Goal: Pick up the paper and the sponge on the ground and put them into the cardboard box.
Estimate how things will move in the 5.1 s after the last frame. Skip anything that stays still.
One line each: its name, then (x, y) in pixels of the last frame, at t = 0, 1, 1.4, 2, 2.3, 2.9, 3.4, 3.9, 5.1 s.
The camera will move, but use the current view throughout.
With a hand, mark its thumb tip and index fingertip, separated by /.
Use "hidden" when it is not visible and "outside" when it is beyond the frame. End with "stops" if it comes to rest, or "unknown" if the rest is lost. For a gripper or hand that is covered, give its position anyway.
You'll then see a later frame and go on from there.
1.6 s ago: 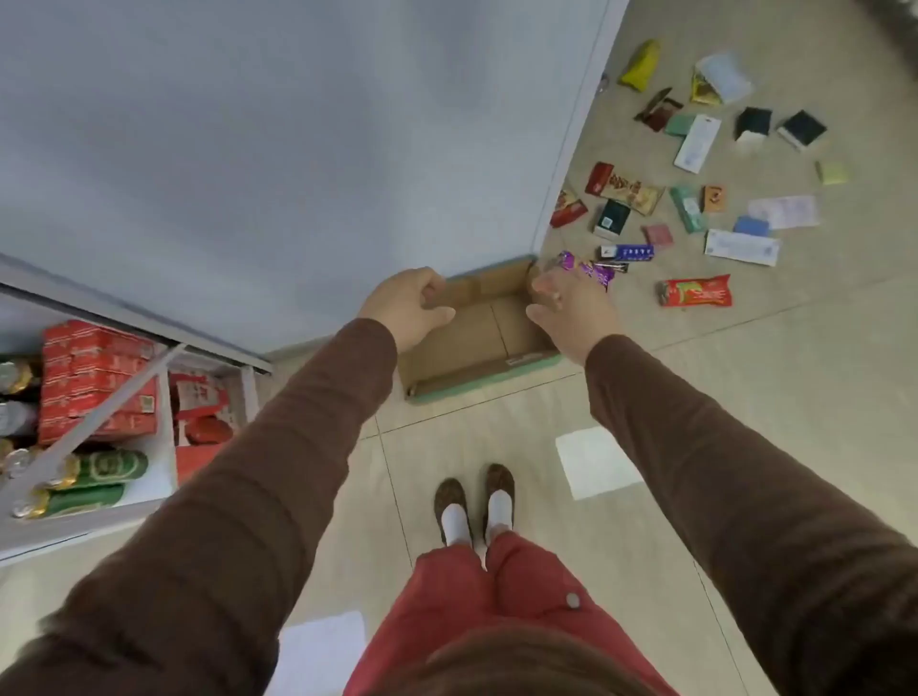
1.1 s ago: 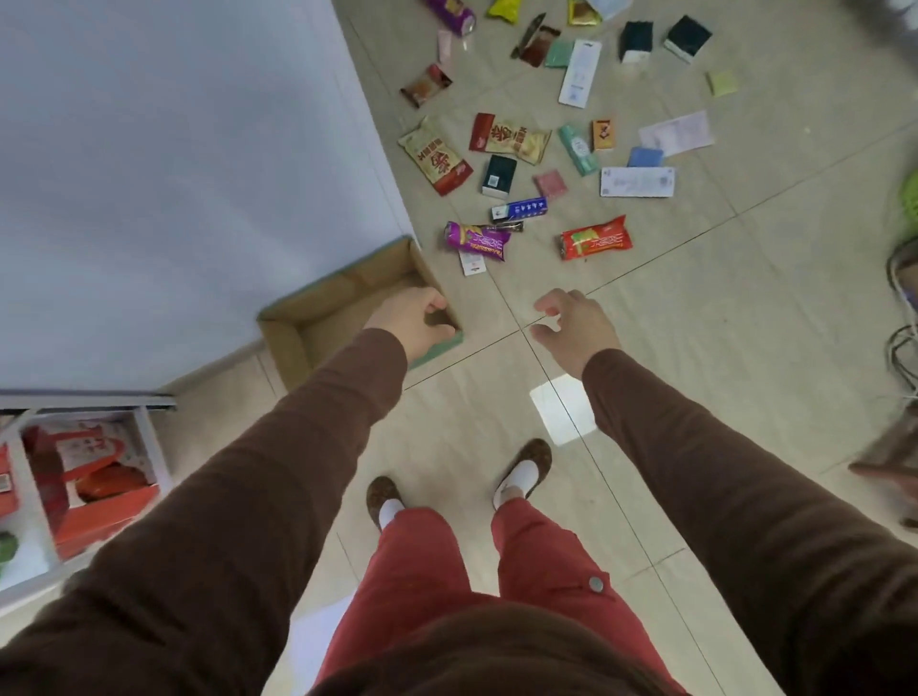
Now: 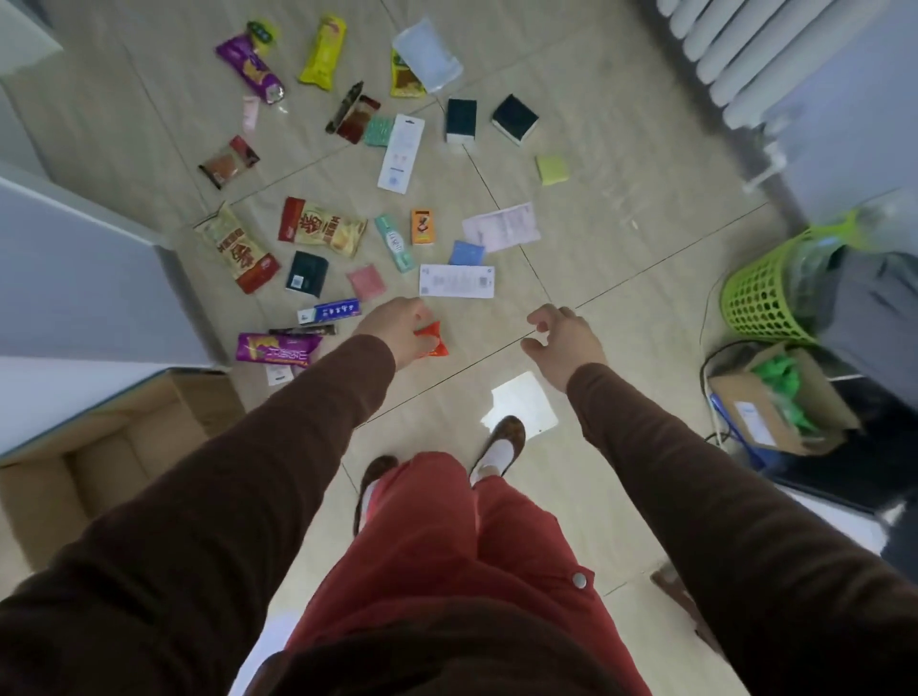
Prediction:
pale pink printed paper packet: (501, 227) (501, 227) (501, 227) (507, 231) (495, 170) (468, 138) (473, 164) (477, 224) (353, 480)
yellow-green sponge: (552, 169) (552, 169) (552, 169) (545, 174) (535, 141) (511, 139) (506, 134) (497, 164) (333, 404)
dark green tissue pack: (514, 118) (514, 118) (514, 118) (514, 118) (514, 118) (505, 117) (495, 120) (478, 156) (303, 407)
left hand: (435, 338)/(427, 319) (535, 135)/(516, 128) (520, 193)/(501, 178) (504, 226)/(495, 217) (495, 164)/(490, 167) (472, 122)/(455, 122) (471, 134)/(458, 134) (472, 191)/(454, 197) (317, 497)/(306, 515)
right hand: (527, 341)/(532, 325) (596, 86)/(592, 80) (556, 133)/(561, 128) (535, 175)/(551, 167) (529, 134)/(537, 135) (502, 125)/(512, 125) (502, 119)/(504, 117) (497, 149)/(496, 135) (307, 433)/(299, 408)

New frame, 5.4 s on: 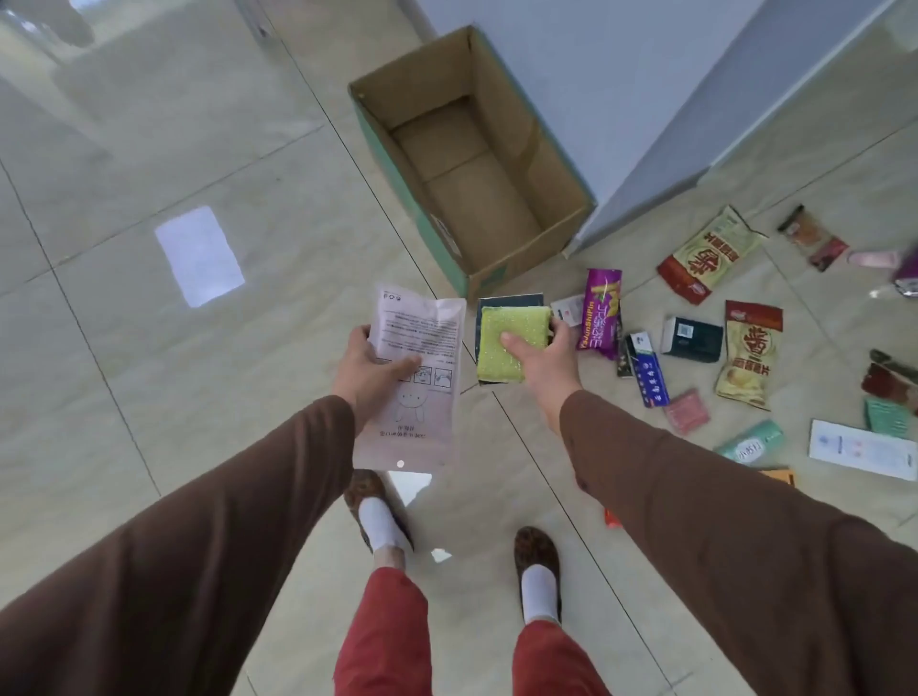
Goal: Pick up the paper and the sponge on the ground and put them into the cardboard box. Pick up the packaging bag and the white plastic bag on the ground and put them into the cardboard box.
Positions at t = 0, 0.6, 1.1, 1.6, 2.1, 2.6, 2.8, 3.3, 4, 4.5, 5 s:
pale pink printed paper packet: (413, 379) (388, 240) (423, 178) (479, 197) (479, 197) (479, 197) (479, 197) (479, 197) hidden hidden hidden
yellow-green sponge: (512, 343) (488, 246) (490, 227) (513, 218) (513, 218) (513, 218) (513, 218) (513, 218) hidden hidden hidden
dark green tissue pack: (509, 303) (500, 214) (515, 208) (522, 242) (522, 242) (522, 242) hidden hidden hidden hidden hidden
left hand: (418, 359)/(388, 342) (384, 163)/(367, 145) (425, 81)/(418, 60) (445, 104)/(459, 90) (472, 176)/(494, 170) (554, 376)/(583, 365) (615, 435)/(644, 422) (762, 572)/(782, 551) outside outside outside
right hand: (508, 335)/(537, 320) (467, 178)/(498, 183) (476, 135)/(510, 154) (489, 162)/(511, 169) (503, 250)/(525, 248) (585, 471)/(609, 469) (643, 534)/(668, 532) (809, 673)/(830, 669) outside outside outside

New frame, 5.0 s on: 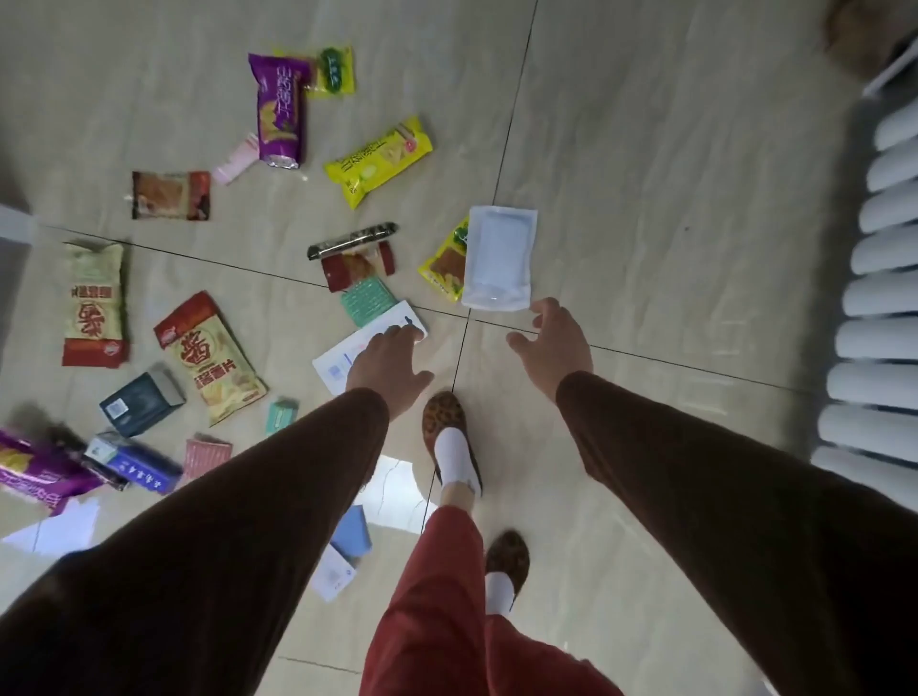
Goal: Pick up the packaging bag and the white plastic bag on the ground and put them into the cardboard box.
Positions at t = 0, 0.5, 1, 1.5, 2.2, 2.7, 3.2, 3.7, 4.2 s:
white plastic bag: (499, 257) (499, 257) (503, 256) (452, 260) (360, 326) (382, 267) (355, 322) (225, 551) (84, 639)
yellow snack packet with green label: (448, 263) (448, 263) (461, 245) (410, 327) (393, 379) (379, 372) (302, 451) outside outside
long white blister card with hang hole: (359, 344) (359, 344) (359, 344) (359, 344) (415, 347) (379, 327) (233, 406) outside outside
left hand: (428, 371)/(417, 332) (441, 277)/(426, 250) (455, 269)/(442, 250) (404, 320)/(391, 330) (371, 385)/(366, 370) (365, 370)/(358, 375) (283, 471)/(275, 464) outside outside
right hand: (509, 335)/(531, 311) (486, 257)/(527, 251) (484, 264)/(530, 259) (453, 253)/(456, 250) (377, 320)/(350, 291) (375, 271)/(377, 257) (337, 343)/(330, 319) (157, 656)/(151, 610) outside

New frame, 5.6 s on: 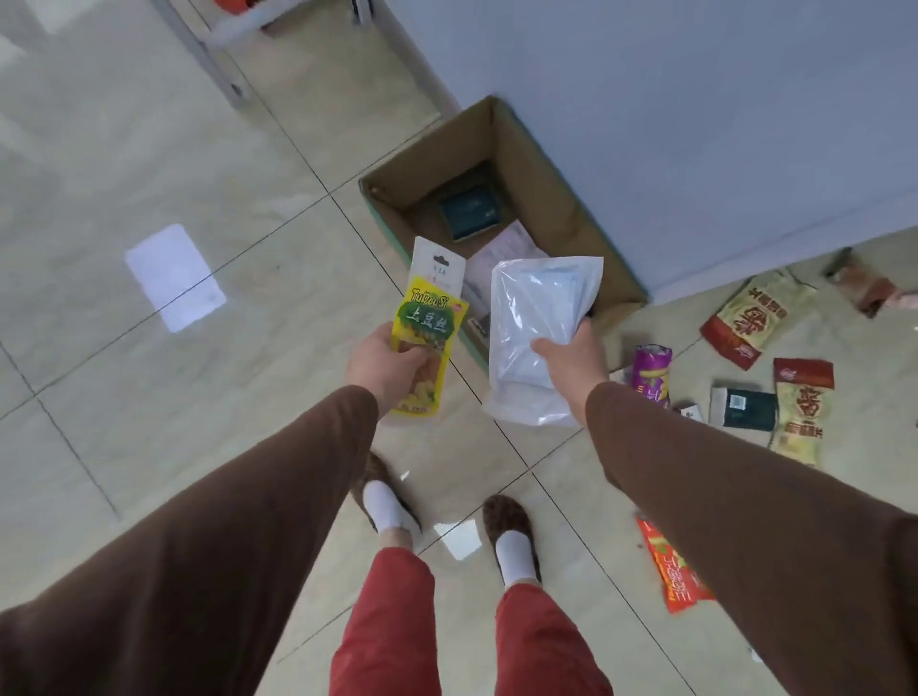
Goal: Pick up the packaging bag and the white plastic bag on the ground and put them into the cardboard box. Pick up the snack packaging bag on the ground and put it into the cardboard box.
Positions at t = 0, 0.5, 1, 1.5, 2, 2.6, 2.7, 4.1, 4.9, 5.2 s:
white plastic bag: (539, 337) (530, 300) (524, 271) (524, 271) (524, 271) (524, 271) (524, 271) hidden hidden hidden
yellow snack packet with green label: (423, 344) (443, 249) (489, 234) stops
long white blister card with hang hole: (436, 268) (475, 179) (467, 233) (467, 233) (467, 233) (467, 233) (467, 233) hidden hidden hidden
left hand: (433, 350)/(422, 340) (446, 224)/(437, 226) (450, 201)/(450, 184) (490, 277)/(507, 266) (588, 542)/(609, 518) outside/(797, 675) outside outside outside outside
right hand: (535, 340)/(556, 325) (524, 265)/(547, 268) (526, 272)/(550, 273) (540, 372)/(561, 363) (624, 661)/(654, 649) outside outside outside outside outside

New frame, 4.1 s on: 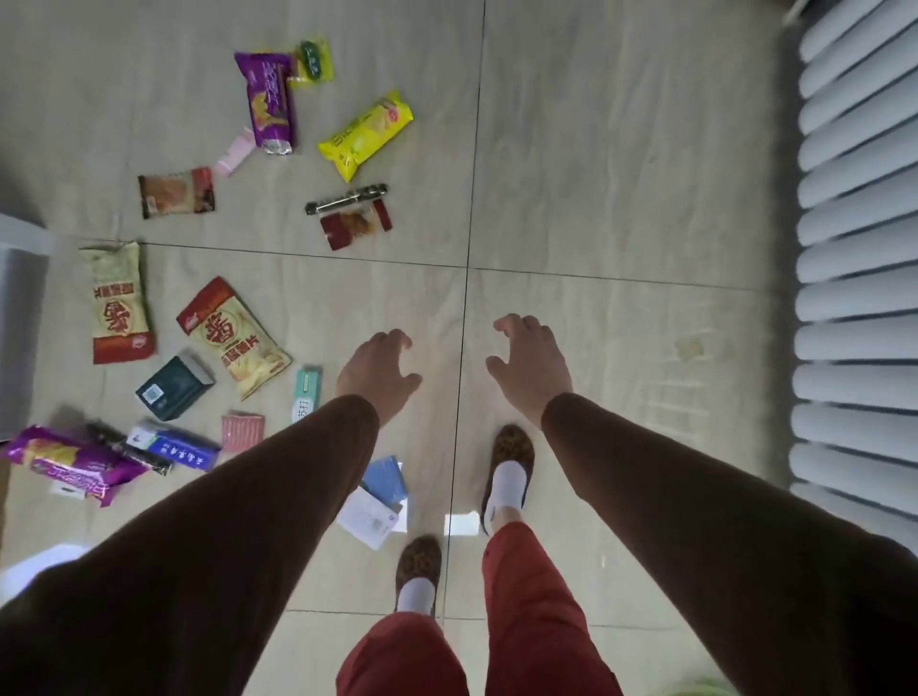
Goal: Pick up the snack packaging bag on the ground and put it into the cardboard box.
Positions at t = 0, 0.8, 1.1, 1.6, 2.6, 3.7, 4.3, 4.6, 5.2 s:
yellow yam chips bag: (366, 135) (366, 135) (366, 135) (368, 144) (317, 62) (333, 175) (295, 330) (239, 486) (86, 636)
dark red snack packet: (356, 224) (356, 224) (356, 224) (374, 224) (296, 140) (305, 233) (288, 408) (239, 576) outside
black snack stick: (346, 198) (346, 198) (346, 198) (362, 201) (281, 107) (251, 199) (204, 416) (133, 640) outside
purple yam chips bag: (267, 102) (267, 102) (267, 102) (267, 102) (264, 113) (256, 222) (228, 419) (180, 590) outside
yellow snack packet with green label: (311, 62) (311, 62) (311, 62) (311, 62) (276, 70) (328, 132) (266, 287) (189, 464) (9, 635)
left hand: (417, 375)/(407, 348) (317, 215)/(303, 193) (330, 196)/(316, 178) (351, 221)/(350, 202) (288, 114)/(280, 129) (270, 187)/(276, 209) (249, 412)/(242, 412) (175, 636)/(168, 632) outside
right hand: (496, 355)/(498, 324) (369, 157)/(368, 139) (362, 134)/(353, 114) (377, 150)/(365, 117) (293, 57)/(319, 50) (292, 170)/(305, 161) (238, 368)/(246, 341) (156, 597)/(169, 543) outside

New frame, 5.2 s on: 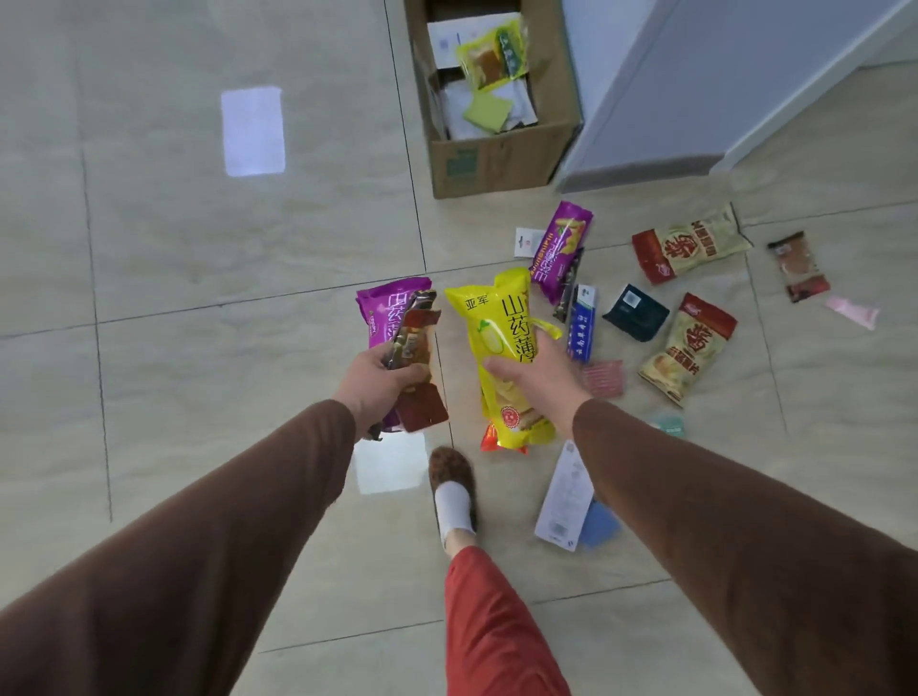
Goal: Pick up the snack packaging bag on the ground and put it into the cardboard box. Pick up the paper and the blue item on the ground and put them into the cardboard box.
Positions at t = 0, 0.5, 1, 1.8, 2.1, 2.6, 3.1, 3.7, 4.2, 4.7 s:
yellow yam chips bag: (503, 357) (448, 219) (487, 136) (495, 99) (495, 99) (495, 99) (495, 99) (495, 99) hidden hidden
dark red snack packet: (416, 376) (365, 220) (413, 85) (478, 70) (478, 70) (478, 70) hidden hidden hidden hidden
black snack stick: (406, 333) (337, 125) outside outside hidden hidden hidden hidden hidden hidden
purple yam chips bag: (390, 327) (355, 160) (422, 26) (488, 41) (488, 41) (488, 41) (488, 41) (488, 41) hidden hidden
yellow snack packet with green label: (546, 330) (476, 167) (517, 88) (471, 99) (471, 99) hidden hidden hidden hidden hidden
left hand: (427, 374)/(423, 361) (348, 162)/(349, 146) outside outside outside (454, 88)/(485, 99) (478, 333)/(507, 340) (585, 433)/(604, 432) (592, 502)/(621, 495) (563, 477)/(588, 488)
right hand: (482, 357)/(514, 328) (388, 149)/(426, 149) (447, 13)/(483, 35) (480, 3)/(515, 46) (475, 12)/(499, 43) (454, 172)/(487, 199) (459, 406)/(490, 424) (586, 525)/(609, 541) (617, 553)/(629, 563) (589, 520)/(609, 536)

